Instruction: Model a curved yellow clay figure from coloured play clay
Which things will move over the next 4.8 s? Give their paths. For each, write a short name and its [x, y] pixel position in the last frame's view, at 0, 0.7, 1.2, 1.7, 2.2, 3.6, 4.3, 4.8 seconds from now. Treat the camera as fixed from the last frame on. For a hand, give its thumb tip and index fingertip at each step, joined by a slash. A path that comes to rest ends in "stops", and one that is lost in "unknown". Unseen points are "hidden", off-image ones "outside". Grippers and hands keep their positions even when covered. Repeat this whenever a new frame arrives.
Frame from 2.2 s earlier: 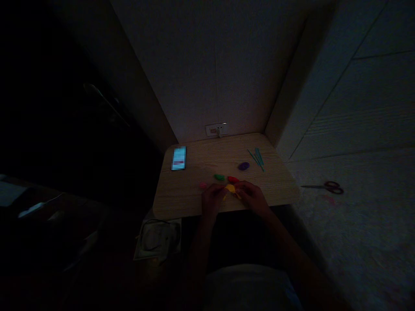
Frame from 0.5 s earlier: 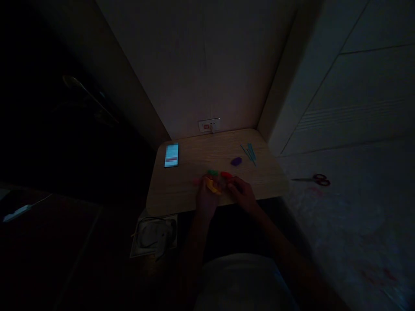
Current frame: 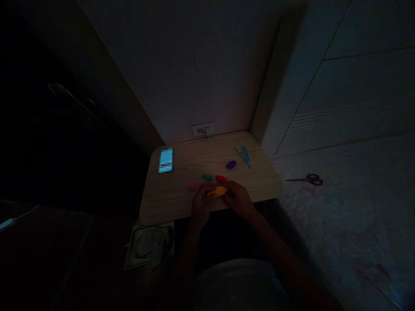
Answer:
right hand: [223, 195]/[217, 187] [223, 191]/[220, 186] [224, 191]/[223, 189] [224, 190]/[223, 190] [223, 197]/[219, 188] [225, 190]/[226, 185] [221, 188]/[219, 190] [216, 197]/[214, 186]

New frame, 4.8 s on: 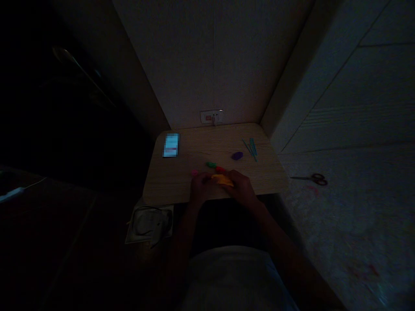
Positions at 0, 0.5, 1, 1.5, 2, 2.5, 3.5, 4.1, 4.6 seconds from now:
yellow clay piece: [221, 180] [236, 169] [236, 169] [235, 170] [234, 170] [227, 175] [237, 177] [248, 167] [243, 171]
red clay lump: [221, 170] [223, 173] [212, 169] [190, 165] [202, 162] stops
left hand: [218, 177]/[213, 180] [224, 179]/[225, 169] [212, 169]/[216, 164] [191, 167]/[189, 158] [205, 168]/[202, 154] [225, 179]/[227, 172] [228, 179]/[226, 181] [225, 166]/[226, 171] [225, 158]/[225, 163]
right hand: [219, 185]/[218, 174] [235, 172]/[234, 170] [235, 172]/[236, 170] [234, 173]/[234, 170] [234, 173]/[233, 167] [227, 176]/[223, 173] [230, 177]/[230, 179] [250, 160]/[248, 169] [239, 163]/[238, 160]

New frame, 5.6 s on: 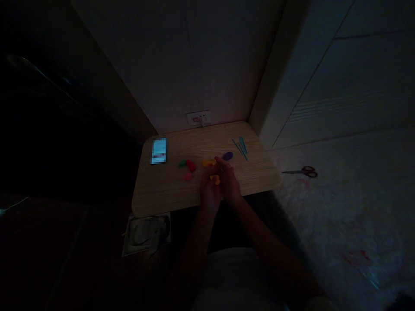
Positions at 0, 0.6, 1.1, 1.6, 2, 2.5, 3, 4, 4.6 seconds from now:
left hand: [219, 176]/[214, 166] [206, 175]/[218, 161] [195, 169]/[204, 156] [210, 171]/[217, 159] [208, 183]/[228, 168] [202, 167]/[211, 158] [195, 167]/[207, 160] [224, 202]/[222, 179] [223, 191]/[220, 171]

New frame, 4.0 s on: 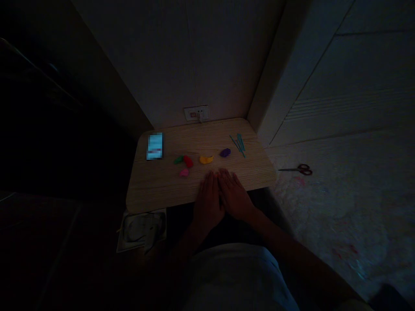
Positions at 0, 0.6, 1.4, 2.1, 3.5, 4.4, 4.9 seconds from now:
left hand: [221, 198]/[219, 175] [220, 187]/[217, 167] [221, 203]/[220, 180] [219, 184]/[216, 163] [220, 191]/[217, 167] [220, 199]/[216, 174] [222, 202]/[213, 176]
right hand: [220, 192]/[217, 175] [219, 183]/[215, 167] [220, 200]/[216, 180] [216, 178]/[213, 162] [216, 186]/[214, 168] [217, 195]/[215, 174] [217, 199]/[218, 175]

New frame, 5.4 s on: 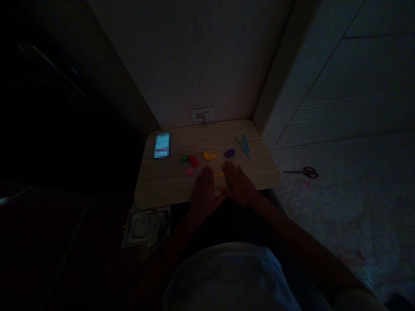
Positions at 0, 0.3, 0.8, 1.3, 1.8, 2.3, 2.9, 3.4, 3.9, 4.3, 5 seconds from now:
left hand: [226, 194]/[213, 171] [227, 200]/[214, 175] [227, 194]/[224, 170] [226, 199]/[224, 175] [226, 191]/[221, 170] [228, 202]/[224, 177] [225, 190]/[220, 167] [222, 194]/[218, 170] [228, 193]/[218, 166] [225, 204]/[219, 177] [224, 195]/[219, 170]
right hand: [220, 188]/[223, 166] [222, 194]/[224, 171] [222, 192]/[224, 168] [222, 197]/[224, 172] [220, 188]/[223, 167] [222, 201]/[224, 176] [215, 187]/[222, 165] [213, 192]/[216, 167] [210, 185]/[215, 163] [214, 201]/[219, 175] [214, 192]/[219, 169]

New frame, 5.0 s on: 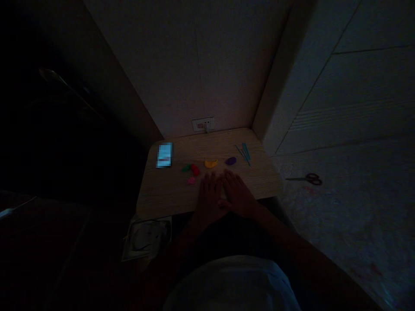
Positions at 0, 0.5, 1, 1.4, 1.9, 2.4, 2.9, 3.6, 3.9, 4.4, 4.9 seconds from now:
yellow clay piece: [220, 186] [222, 186] [220, 185] [221, 181] [215, 177] [214, 182] [215, 185] [218, 190] stops
left hand: [227, 204]/[222, 178] [216, 196]/[219, 184] [221, 185]/[221, 184] [223, 185]/[223, 185] [215, 182]/[216, 181] [217, 185]/[216, 181] [215, 184]/[213, 182] [214, 190]/[215, 189] [215, 191]/[215, 190] [212, 191]/[213, 193] [214, 190]/[212, 186]
right hand: [217, 201]/[221, 177] [230, 192]/[224, 183] [229, 179]/[225, 178] [231, 172]/[229, 176] [230, 177]/[228, 177] [227, 183]/[228, 184] [232, 183]/[234, 182] [222, 190]/[222, 190] [221, 191]/[221, 192] [219, 195]/[219, 194] [226, 188]/[224, 188]

